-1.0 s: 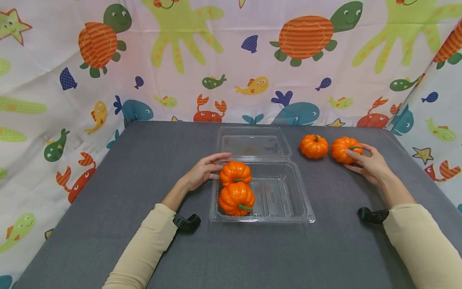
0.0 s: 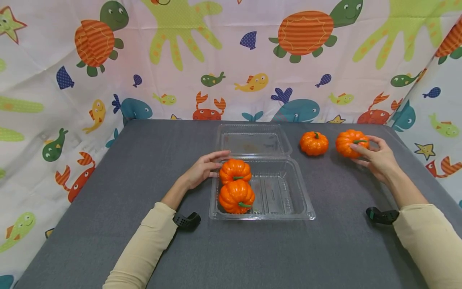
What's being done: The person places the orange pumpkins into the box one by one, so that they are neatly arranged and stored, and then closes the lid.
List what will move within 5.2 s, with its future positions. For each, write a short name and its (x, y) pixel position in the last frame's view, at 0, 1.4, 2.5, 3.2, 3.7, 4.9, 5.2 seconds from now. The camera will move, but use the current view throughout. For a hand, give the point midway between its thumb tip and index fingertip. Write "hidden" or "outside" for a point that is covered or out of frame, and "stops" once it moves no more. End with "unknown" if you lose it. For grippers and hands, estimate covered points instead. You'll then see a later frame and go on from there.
small orange pumpkin: (351, 144) (307, 144) (276, 160) (268, 169) (266, 170) (267, 174) (267, 174)
right hand: (357, 140) (313, 139) (281, 157) (270, 166) (270, 167) (275, 167) (279, 162)

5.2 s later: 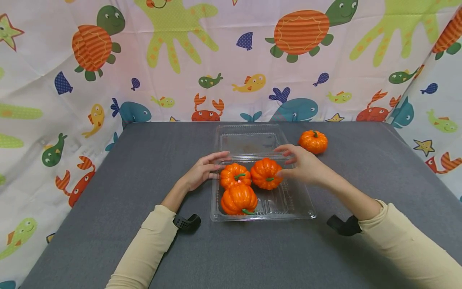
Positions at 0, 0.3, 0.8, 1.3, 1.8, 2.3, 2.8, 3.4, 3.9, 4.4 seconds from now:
right hand: (277, 162) (285, 153) (308, 138) (325, 134) (334, 132) (337, 133) (332, 128) (324, 127) (322, 135) (321, 138)

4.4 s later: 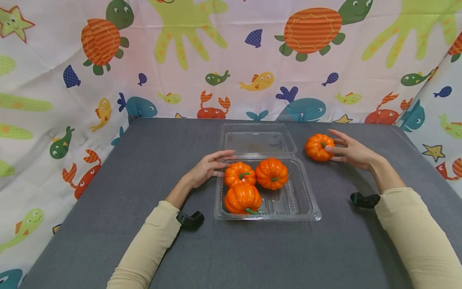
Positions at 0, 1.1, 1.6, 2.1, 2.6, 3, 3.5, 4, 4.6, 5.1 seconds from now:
small orange pumpkin: (319, 148) (330, 152) (326, 153) (322, 154) (315, 160) (308, 169) (294, 183) (285, 191) (279, 193) (279, 196)
right hand: (328, 139) (336, 147) (332, 148) (327, 148) (322, 154) (317, 164) (303, 179) (292, 185) (284, 188) (286, 191)

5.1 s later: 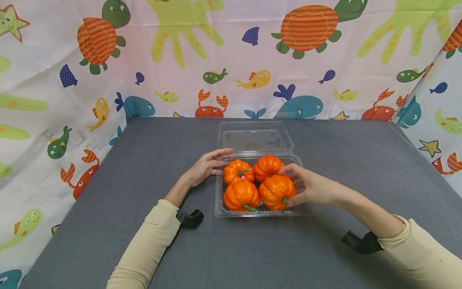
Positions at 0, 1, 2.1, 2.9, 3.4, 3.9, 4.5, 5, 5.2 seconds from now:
left hand: (230, 156) (230, 155) (222, 146) (222, 151) (223, 150) (223, 148) (223, 151) (219, 150) (219, 147)
right hand: (284, 188) (282, 192) (298, 154) (298, 147) (295, 152) (297, 149) (298, 150) (300, 153) (301, 154)

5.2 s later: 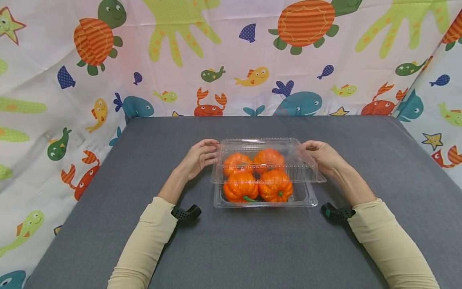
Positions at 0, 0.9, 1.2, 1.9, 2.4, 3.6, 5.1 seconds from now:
small orange pumpkin: (269, 161) (266, 156) (265, 155) (270, 143) (267, 137) (262, 130) (263, 132)
small orange pumpkin: (275, 185) (270, 179) (270, 179) (273, 165) (272, 156) (270, 148) (269, 151)
clear plastic box with hinged lid: (265, 172) (259, 168) (258, 167) (262, 155) (262, 147) (257, 140) (257, 141)
left hand: (218, 146) (216, 142) (216, 141) (220, 148) (222, 156) (222, 153) (220, 150)
right hand: (300, 150) (298, 150) (297, 156) (300, 144) (302, 139) (298, 151) (300, 147)

